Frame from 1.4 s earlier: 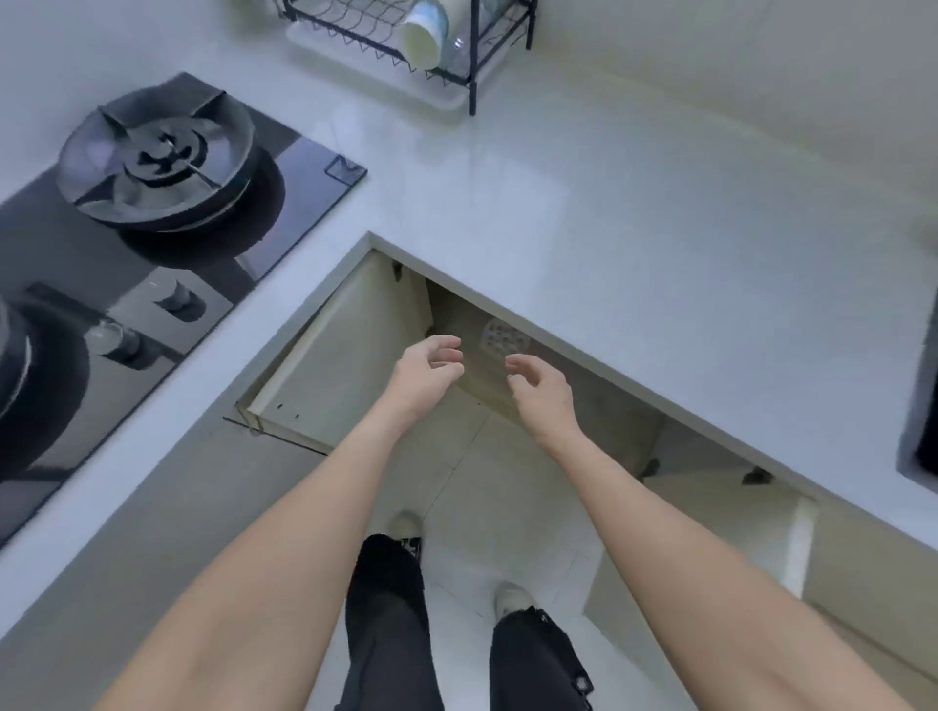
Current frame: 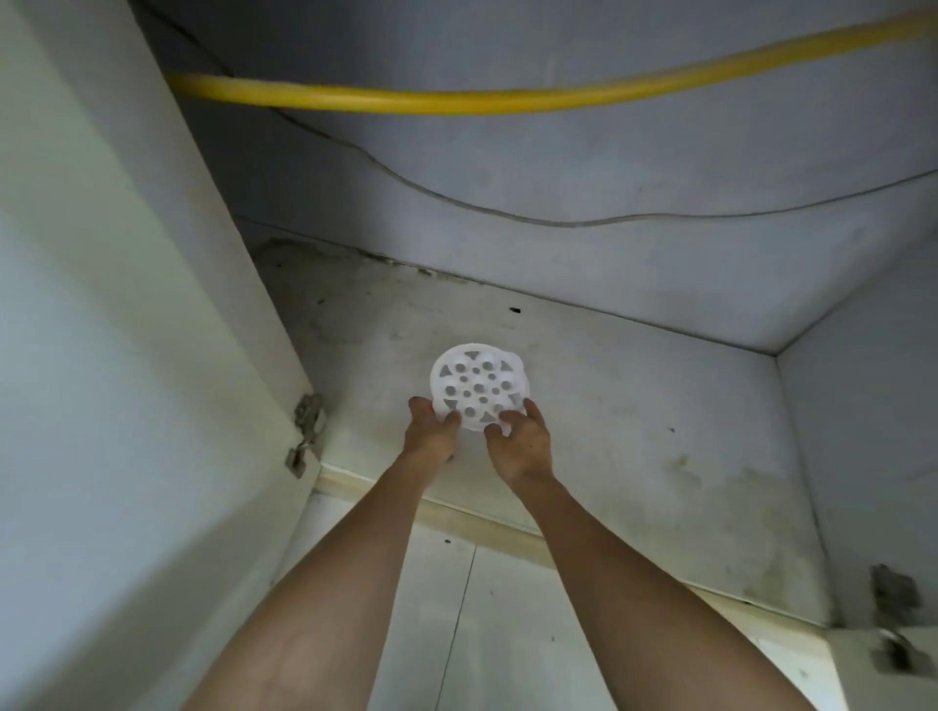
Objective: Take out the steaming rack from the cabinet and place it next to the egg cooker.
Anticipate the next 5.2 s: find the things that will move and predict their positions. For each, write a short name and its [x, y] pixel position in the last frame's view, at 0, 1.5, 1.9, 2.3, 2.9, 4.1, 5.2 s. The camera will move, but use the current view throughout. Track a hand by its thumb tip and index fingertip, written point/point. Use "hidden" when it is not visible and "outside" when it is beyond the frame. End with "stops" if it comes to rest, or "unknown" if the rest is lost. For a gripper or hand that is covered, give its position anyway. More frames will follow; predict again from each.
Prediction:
cream cabinet door: [132, 396] [132, 396] [57, 504] [66, 515] [340, 378] [329, 75] [329, 75]

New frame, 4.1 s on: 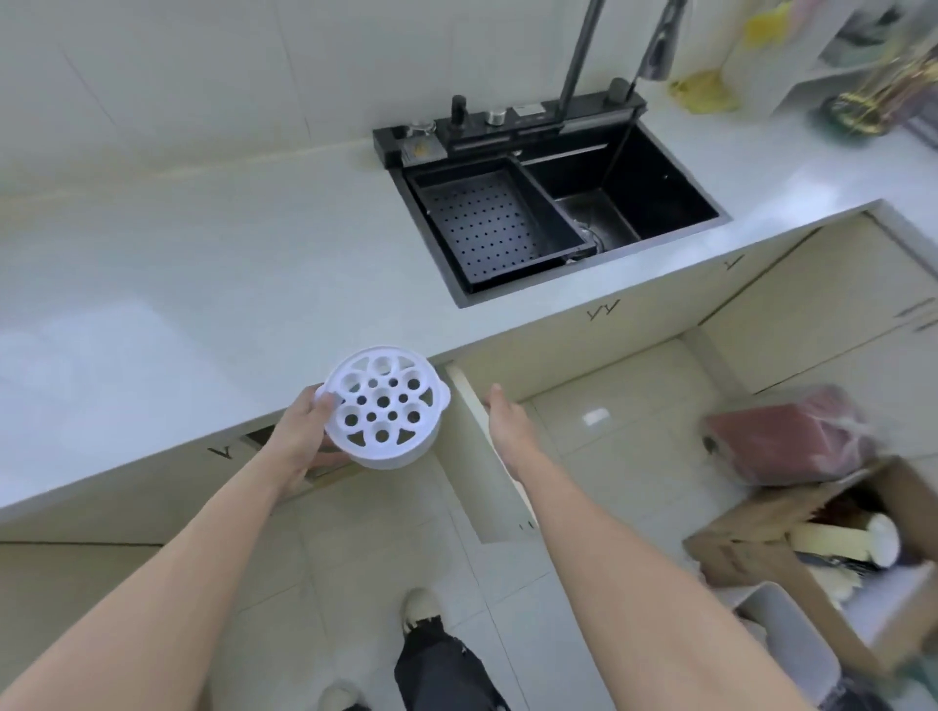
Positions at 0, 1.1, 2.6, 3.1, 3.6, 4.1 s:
white round steaming rack: [383, 403] [93, 433] [911, 223] outside outside outside
cream cabinet door: [481, 462] [340, 443] hidden hidden hidden hidden
left hand: [333, 393]/[343, 391] outside/[36, 432] [851, 169]/[879, 182] outside outside outside
right hand: [496, 386]/[481, 407] [269, 397]/[287, 405] outside outside outside outside

